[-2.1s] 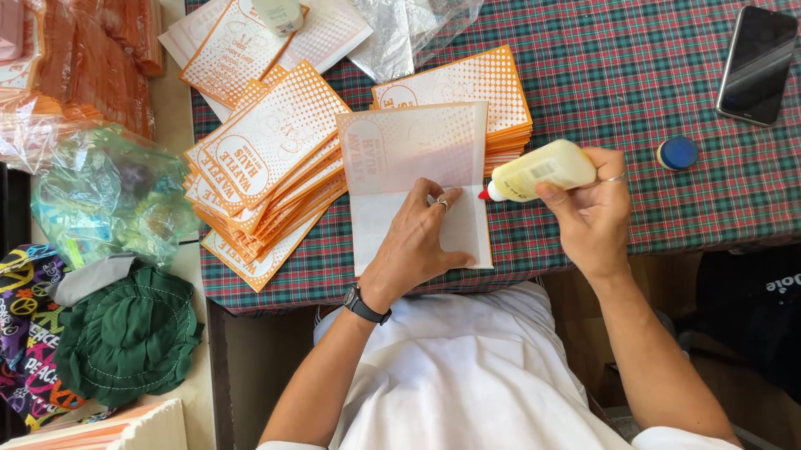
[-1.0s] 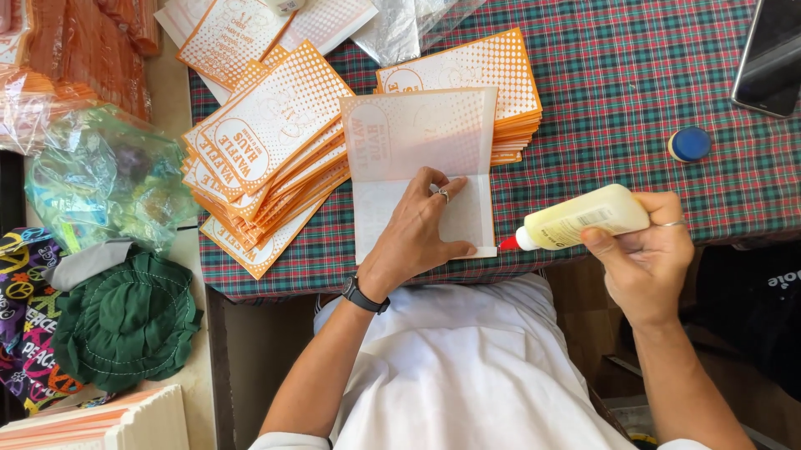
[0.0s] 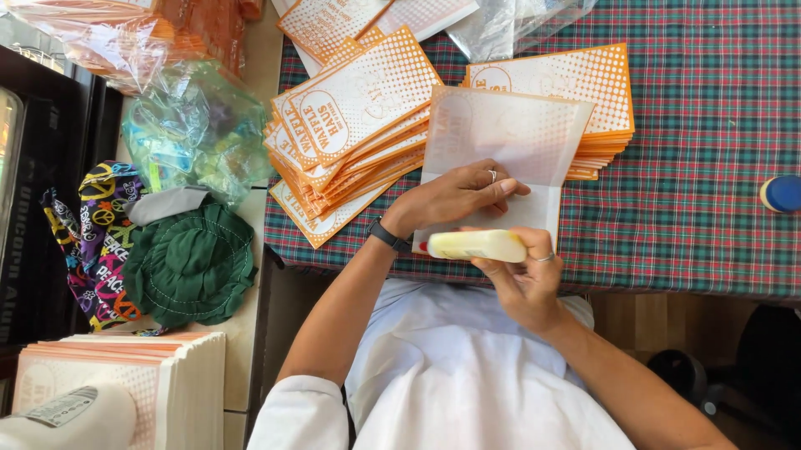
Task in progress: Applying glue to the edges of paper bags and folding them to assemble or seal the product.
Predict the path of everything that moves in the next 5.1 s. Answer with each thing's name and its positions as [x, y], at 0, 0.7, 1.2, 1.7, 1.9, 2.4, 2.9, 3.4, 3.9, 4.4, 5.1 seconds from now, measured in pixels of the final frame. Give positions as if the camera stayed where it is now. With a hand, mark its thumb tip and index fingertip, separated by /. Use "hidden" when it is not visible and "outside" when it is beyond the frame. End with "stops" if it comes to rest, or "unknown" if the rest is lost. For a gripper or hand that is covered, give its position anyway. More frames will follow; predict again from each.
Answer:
glue bottle with red nozzle: [476, 245] [685, 197] stops
orange and white paper bag: [497, 175] [505, 178] [513, 210] [495, 218] stops
left hand: [513, 182]/[518, 203] [520, 155]/[516, 65] [503, 218]/[513, 219] [481, 258]/[495, 254] [475, 258]/[490, 254] [477, 256]/[487, 252] [444, 253]/[456, 251] [443, 254]/[447, 254] [428, 253]/[436, 252] [431, 245]/[440, 249] [436, 252]/[440, 255]
right hand: [472, 257]/[499, 235] [700, 178]/[720, 164] [689, 217]/[694, 192] [558, 264]/[552, 265] [560, 262]/[551, 263] [555, 261]/[548, 262] [550, 259]/[544, 260] [549, 258]/[544, 261] [549, 258]/[544, 263] [557, 252]/[550, 253] [545, 259]/[549, 201]

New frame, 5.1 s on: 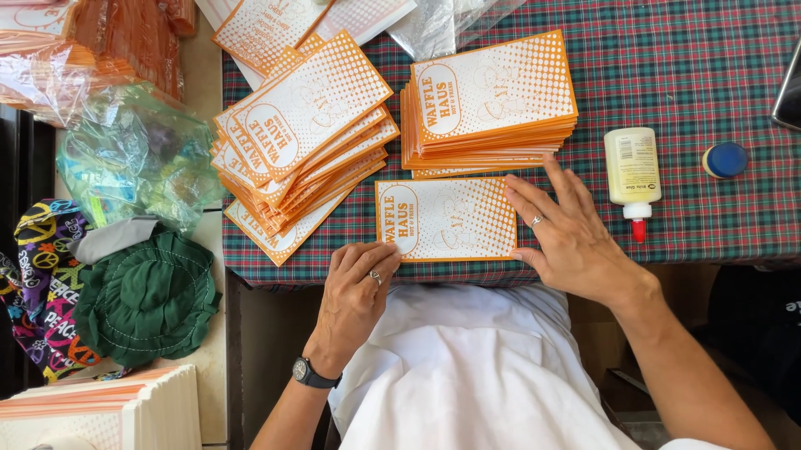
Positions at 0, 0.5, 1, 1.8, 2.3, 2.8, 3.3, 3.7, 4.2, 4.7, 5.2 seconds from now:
orange and white paper bag: [447, 219] [441, 218] [442, 220] [446, 228] [283, 130] stops
orange and white paper bag: [494, 86] [494, 86] [494, 86] [493, 89] [472, 211] [473, 214] [475, 205] [482, 202] [490, 207] stops
left hand: [396, 258]/[401, 260] [508, 223]/[498, 195] [396, 213]/[376, 175] [443, 262]/[474, 212] [314, 157]/[296, 111] [443, 217]/[443, 207] [447, 192]/[450, 165] [422, 227]/[447, 215] [426, 219]/[423, 226] [437, 241]/[418, 233] [439, 253]/[419, 231]
right hand: [506, 251]/[503, 194] [518, 256]/[501, 187] [513, 258]/[501, 179] [555, 140]/[530, 102] [511, 251]/[500, 242] [583, 235]/[559, 210] [548, 214]/[502, 192] [562, 205]/[522, 176] [447, 275]/[436, 247] [447, 277]/[429, 249] [454, 274]/[432, 250]

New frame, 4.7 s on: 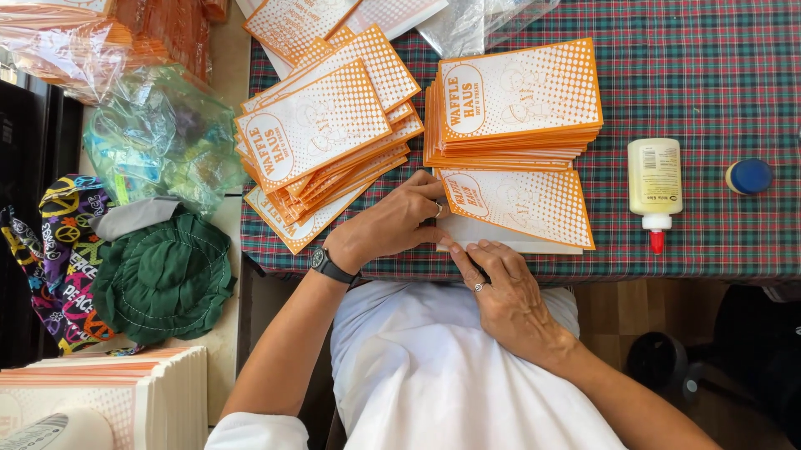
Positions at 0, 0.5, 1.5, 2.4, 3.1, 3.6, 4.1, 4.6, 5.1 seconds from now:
orange and white paper bag: [513, 210] [513, 210] [513, 210] [515, 209] [515, 207] [515, 202] [510, 181] [490, 200] [486, 230]
left hand: [458, 241]/[439, 232] [460, 253]/[441, 230] [453, 257]/[432, 234] [457, 249]/[439, 233] [463, 259]/[444, 231] [466, 252]/[472, 199] [542, 212]/[548, 185] [519, 251]/[515, 218] [506, 251]/[491, 237]
right hand: [465, 278]/[449, 249] [472, 275]/[452, 250] [549, 282]/[558, 249] [465, 286]/[460, 246] [565, 276]/[576, 243] [543, 277]/[548, 246] [554, 268]/[557, 253] [596, 229]/[632, 189] [581, 236]/[588, 208]

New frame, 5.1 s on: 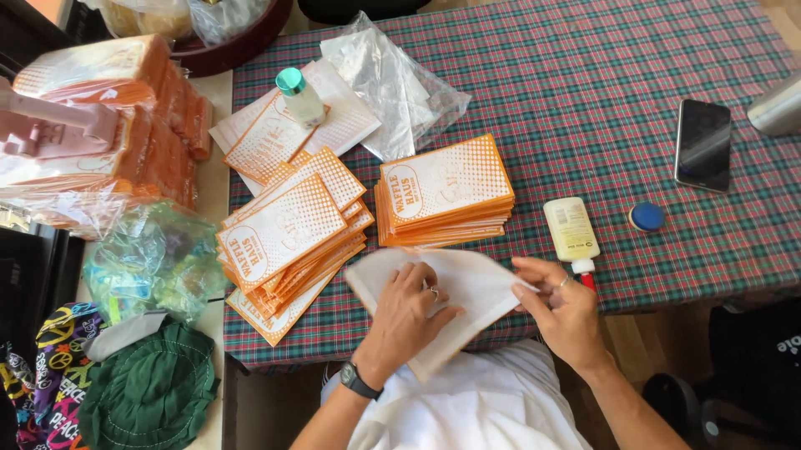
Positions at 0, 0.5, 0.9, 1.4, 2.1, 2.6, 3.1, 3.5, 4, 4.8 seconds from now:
orange and white paper bag: [438, 294] [444, 238] [435, 241] [441, 246] stops
left hand: [459, 310]/[445, 300] [441, 283]/[450, 261] [447, 282]/[452, 284] [464, 308]/[463, 302] [470, 312]/[464, 312] [470, 312]/[464, 312] [469, 312]/[464, 309] [469, 310]/[464, 308] [459, 310]/[461, 300] [439, 303]/[460, 301]
right hand: [516, 286]/[515, 263] [512, 276]/[519, 254] [499, 287]/[486, 279] [494, 303]/[497, 301] [489, 309]/[499, 311] [489, 308]/[497, 308] [487, 305]/[495, 303] [519, 297]/[520, 293] [487, 328]/[481, 310] [516, 329]/[514, 306]

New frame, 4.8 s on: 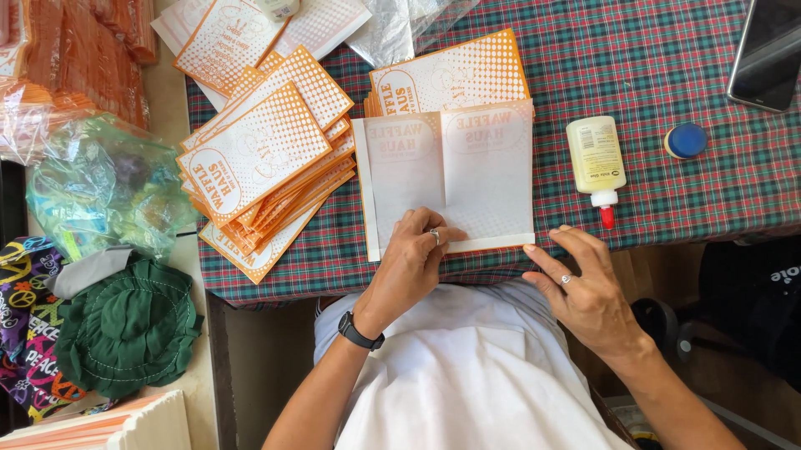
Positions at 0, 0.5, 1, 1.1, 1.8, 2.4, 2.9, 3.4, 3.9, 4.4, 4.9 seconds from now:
glue bottle with red nozzle: [597, 162] [597, 162] [651, 155] [655, 153] [567, 161] [559, 155] [596, 209] [580, 228] [598, 224] [588, 224] [588, 227]
orange and white paper bag: [444, 180] [445, 180] [437, 192] [436, 201] [433, 189] stops
left hand: [439, 243]/[463, 240] [415, 239]/[461, 219] [474, 226]/[475, 193] [487, 214]/[462, 187] [482, 229]/[474, 191] [480, 245]/[473, 187] [485, 243]/[476, 183] [499, 282]/[479, 185] [484, 261]/[475, 186] [494, 274]/[478, 185] [484, 257]/[475, 185]
right hand: [525, 272]/[525, 247] [605, 177]/[646, 145] [640, 171]/[663, 125] [647, 175]/[674, 126] [545, 177]/[580, 151] [536, 166]/[569, 147] [581, 225]/[608, 195] [565, 246]/[584, 218] [586, 237]/[620, 218] [587, 232]/[594, 203] [578, 241]/[604, 220]

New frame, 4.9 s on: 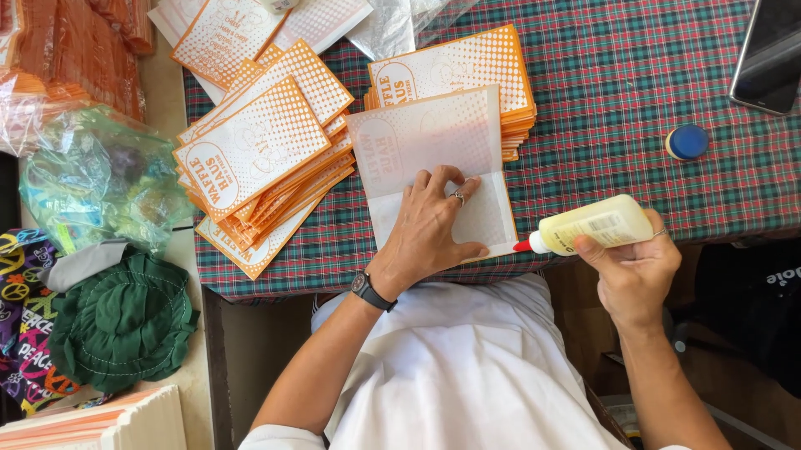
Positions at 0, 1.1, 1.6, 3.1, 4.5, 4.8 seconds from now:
glue bottle with red nozzle: [591, 226] [609, 170] [603, 166] stops
orange and white paper bag: [432, 183] [437, 181] [441, 189] [445, 212] stops
left hand: [485, 255]/[477, 182] [438, 210]/[465, 202] [426, 112]/[435, 109] [415, 255]/[427, 251] [394, 262]/[406, 254] [392, 260]/[405, 254]
right hand: [580, 239]/[607, 219] [611, 167]/[627, 143] [575, 176]/[593, 158] [506, 245]/[502, 247] stops

